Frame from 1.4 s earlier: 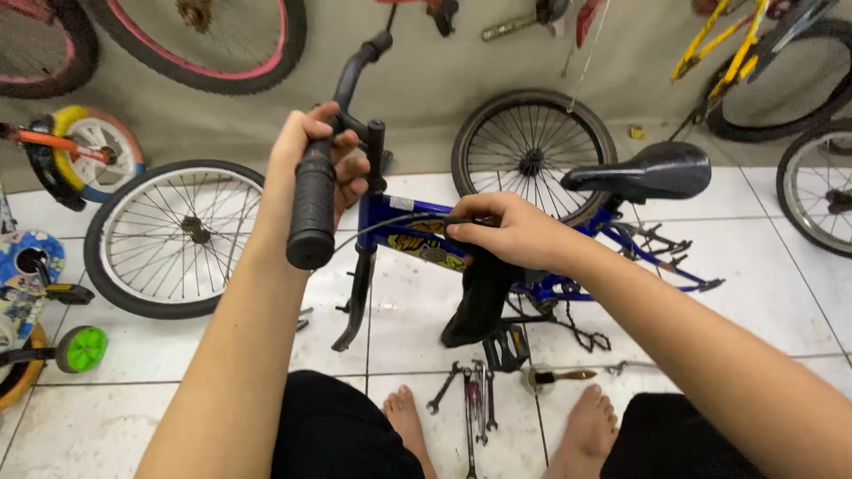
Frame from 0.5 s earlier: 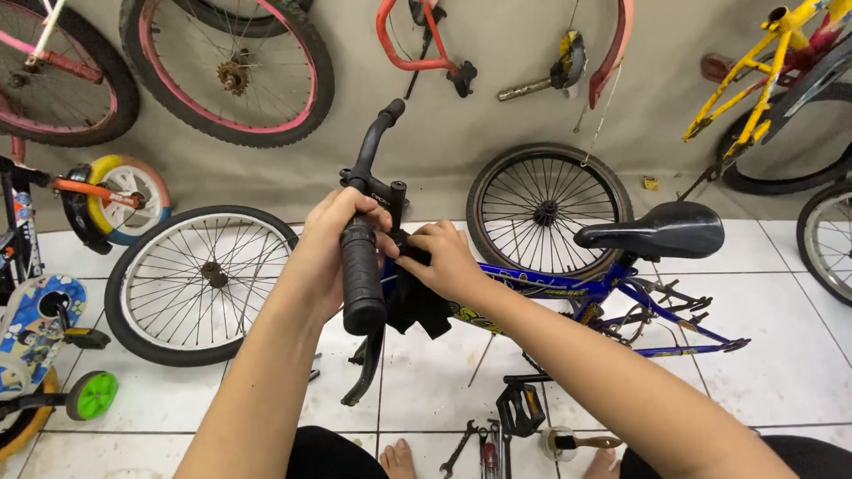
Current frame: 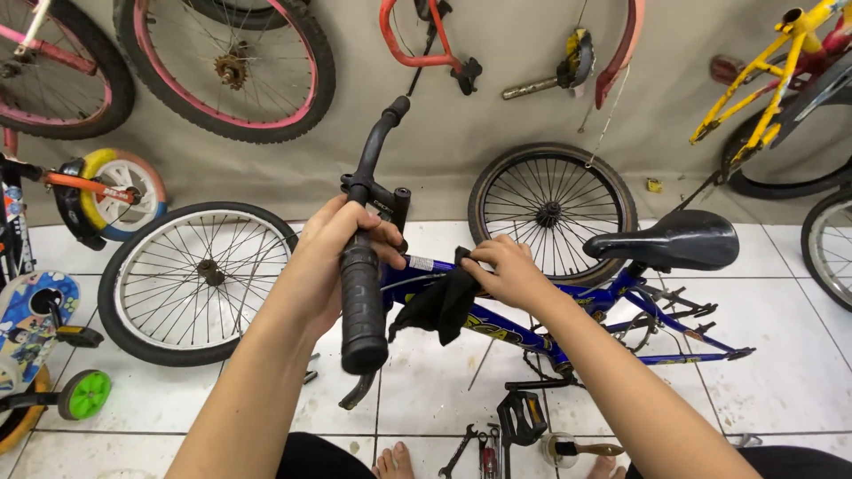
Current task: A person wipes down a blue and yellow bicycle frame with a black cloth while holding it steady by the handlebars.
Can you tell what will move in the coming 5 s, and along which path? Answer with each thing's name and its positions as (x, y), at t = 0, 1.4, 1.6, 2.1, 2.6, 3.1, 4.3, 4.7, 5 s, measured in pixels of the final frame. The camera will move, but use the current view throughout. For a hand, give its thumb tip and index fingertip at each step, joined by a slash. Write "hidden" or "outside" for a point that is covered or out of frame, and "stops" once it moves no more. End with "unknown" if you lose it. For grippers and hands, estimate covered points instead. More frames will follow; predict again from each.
black cloth: (442, 303) (470, 294) (503, 333) (537, 313) (546, 336) (533, 338) (546, 337) (556, 334) (561, 337)
blue and yellow bicycle frame: (503, 299) (534, 308) (523, 304) (532, 305) (528, 311) (530, 310) (540, 311) stops
left hand: (375, 217)/(378, 202) (357, 219)/(367, 195) (347, 218)/(358, 198) (330, 215)/(354, 200) (329, 215)/(354, 205) stops
right hand: (464, 262)/(468, 265) (433, 301)/(447, 250) (508, 303)/(512, 267) (473, 314)/(478, 268) (539, 305)/(545, 276) (554, 296)/(564, 265) (567, 306)/(572, 302) (597, 299)/(600, 295) (606, 304)/(609, 300)

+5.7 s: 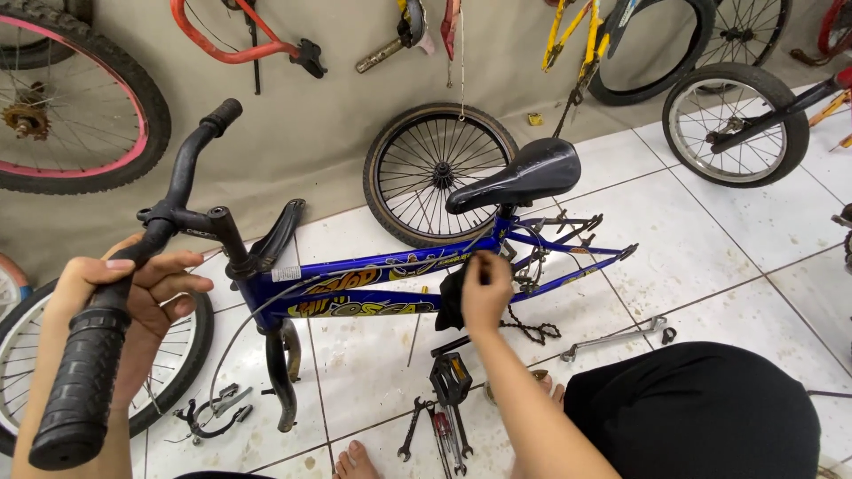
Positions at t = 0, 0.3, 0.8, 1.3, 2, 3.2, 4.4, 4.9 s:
black cloth: (453, 298) (450, 301) (426, 305) (423, 296) (434, 304) (447, 288) (428, 304) (418, 303)
left hand: (113, 260)/(155, 245) (103, 259)/(149, 246) (103, 262)/(151, 240) (79, 269)/(135, 243) (86, 267)/(143, 242) (86, 259)/(143, 234) (111, 258)/(155, 234) (118, 261)/(156, 234)
right hand: (476, 261)/(476, 255) (468, 265)/(472, 260) (440, 250)/(441, 246) (420, 276)/(417, 261) (441, 272)/(438, 258) (467, 278)/(474, 239) (370, 320)/(387, 283) (384, 315)/(396, 267)

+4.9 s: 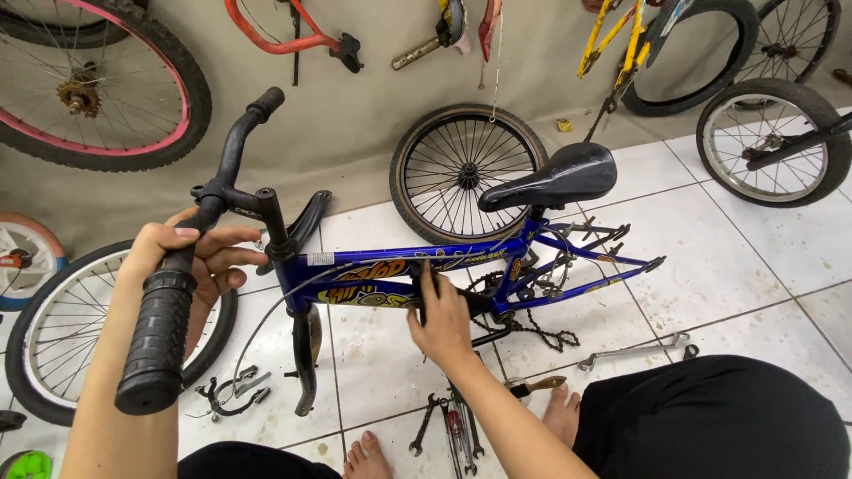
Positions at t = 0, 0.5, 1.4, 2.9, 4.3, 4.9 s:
black cloth: (446, 298) (371, 304) (311, 313) (457, 267) (370, 267) (400, 268)
blue and yellow bicycle frame: (431, 271) (430, 271) (434, 273) (448, 253) (452, 230) (440, 231)
left hand: (182, 234)/(213, 211) (189, 229)/(224, 212) (223, 230)/(235, 207) (224, 272)/(229, 200) (171, 235)/(217, 178) (178, 249)/(218, 185)
right hand: (412, 308)/(427, 261) (373, 312)/(379, 260) (317, 286)/(324, 242) (484, 249)/(445, 228) (385, 254)/(371, 234) (394, 241)/(397, 250)

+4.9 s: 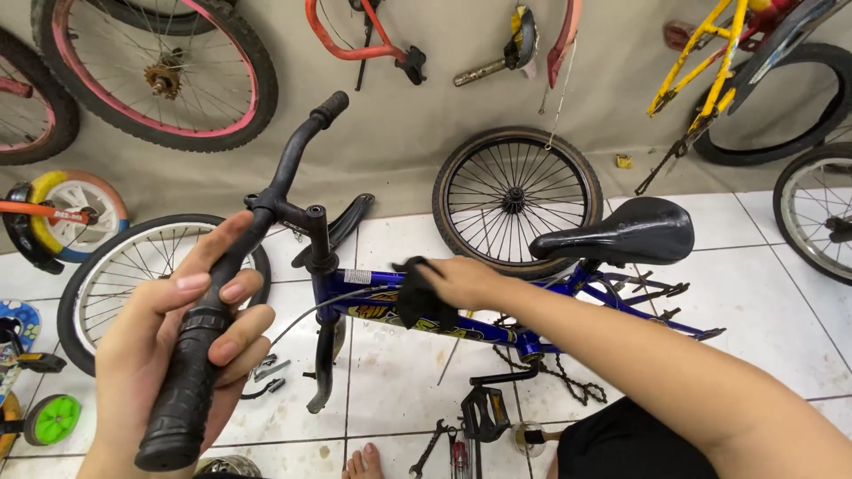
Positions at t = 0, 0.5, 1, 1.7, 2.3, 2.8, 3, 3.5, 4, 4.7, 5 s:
black cloth: (423, 297) (406, 296) (510, 305) (407, 304) (506, 310) (403, 305) (441, 315) (516, 313) (390, 309) (496, 310) (522, 307)
blue and yellow bicycle frame: (477, 298) (473, 309) (468, 320) (467, 316) (469, 316) (468, 317) (465, 320) (471, 325) (475, 325) (465, 318) (467, 318)
left hand: (192, 285)/(248, 214) (186, 285)/(237, 216) (176, 293)/(235, 222) (176, 275)/(235, 217) (180, 279)/(239, 219) (203, 288)/(253, 220) (188, 284)/(246, 223) (176, 284)/(241, 225) (194, 286)/(252, 225) (143, 279)/(211, 219) (138, 276)/(210, 216)
right hand: (421, 269)/(423, 276) (427, 305)/(423, 282) (522, 309)/(513, 288) (420, 312)/(395, 260) (521, 311)/(517, 292) (401, 309)/(378, 259) (449, 314)/(442, 295) (527, 321)/(525, 306) (386, 319)/(371, 260) (519, 313)/(509, 292) (536, 277)/(540, 279)

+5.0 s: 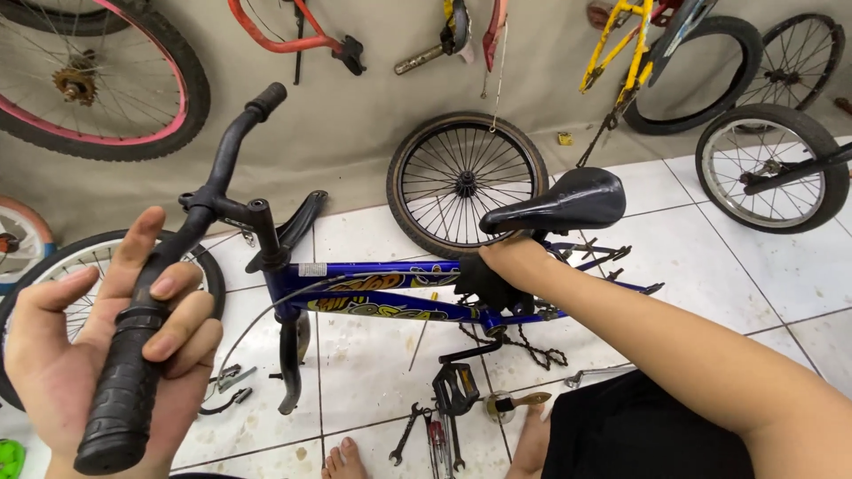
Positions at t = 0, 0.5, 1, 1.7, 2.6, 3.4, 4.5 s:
black cloth: (487, 283) (493, 283) (496, 284) (486, 287) (474, 295) (512, 268) (507, 297)
blue and yellow bicycle frame: (427, 286) (442, 286) (439, 286) (441, 287) (461, 291) (446, 294) (440, 288)
left hand: (81, 270)/(155, 206) (86, 263)/(156, 199) (86, 262)/(143, 197) (101, 265)/(149, 207) (129, 259)/(177, 205) (113, 255)/(157, 204) (128, 263)/(159, 196)
right hand: (497, 254)/(501, 256) (513, 252)/(511, 255) (516, 255)/(511, 255) (501, 253)/(500, 252) (506, 296)/(490, 288) (539, 280)/(515, 250) (524, 291)/(509, 261)

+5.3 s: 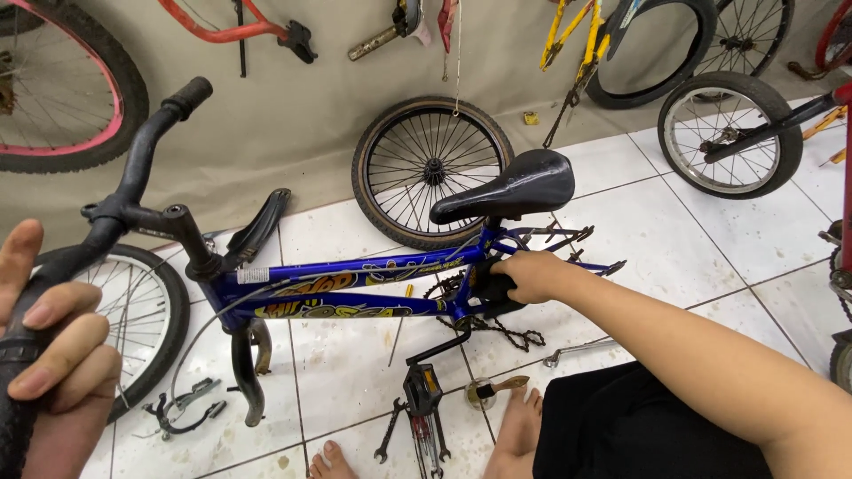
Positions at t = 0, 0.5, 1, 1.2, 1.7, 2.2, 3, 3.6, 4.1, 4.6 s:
black cloth: (493, 287) (487, 269) (471, 281) (456, 267) (445, 288) (432, 272) (414, 274) (323, 276) (467, 290) (463, 276)
blue and yellow bicycle frame: (389, 282) (395, 283) (395, 285) (393, 288) (380, 288) (364, 288) (350, 286) (359, 300) (374, 292) (393, 286)
left hand: (6, 277)/(22, 223) (18, 278)/(50, 223) (37, 277)/(45, 214) (5, 271)/(45, 217) outside/(29, 216) outside/(34, 214) outside/(26, 209) outside/(54, 200) outside/(27, 203) outside/(44, 210)
right hand: (517, 292)/(498, 272) (508, 271)/(485, 249) (481, 267)/(473, 258) (474, 272)/(458, 245) (453, 277)/(449, 243) (433, 281)/(429, 240) (420, 277)/(417, 246) (298, 312)/(281, 255) (466, 299)/(480, 276) (435, 299)/(473, 259)

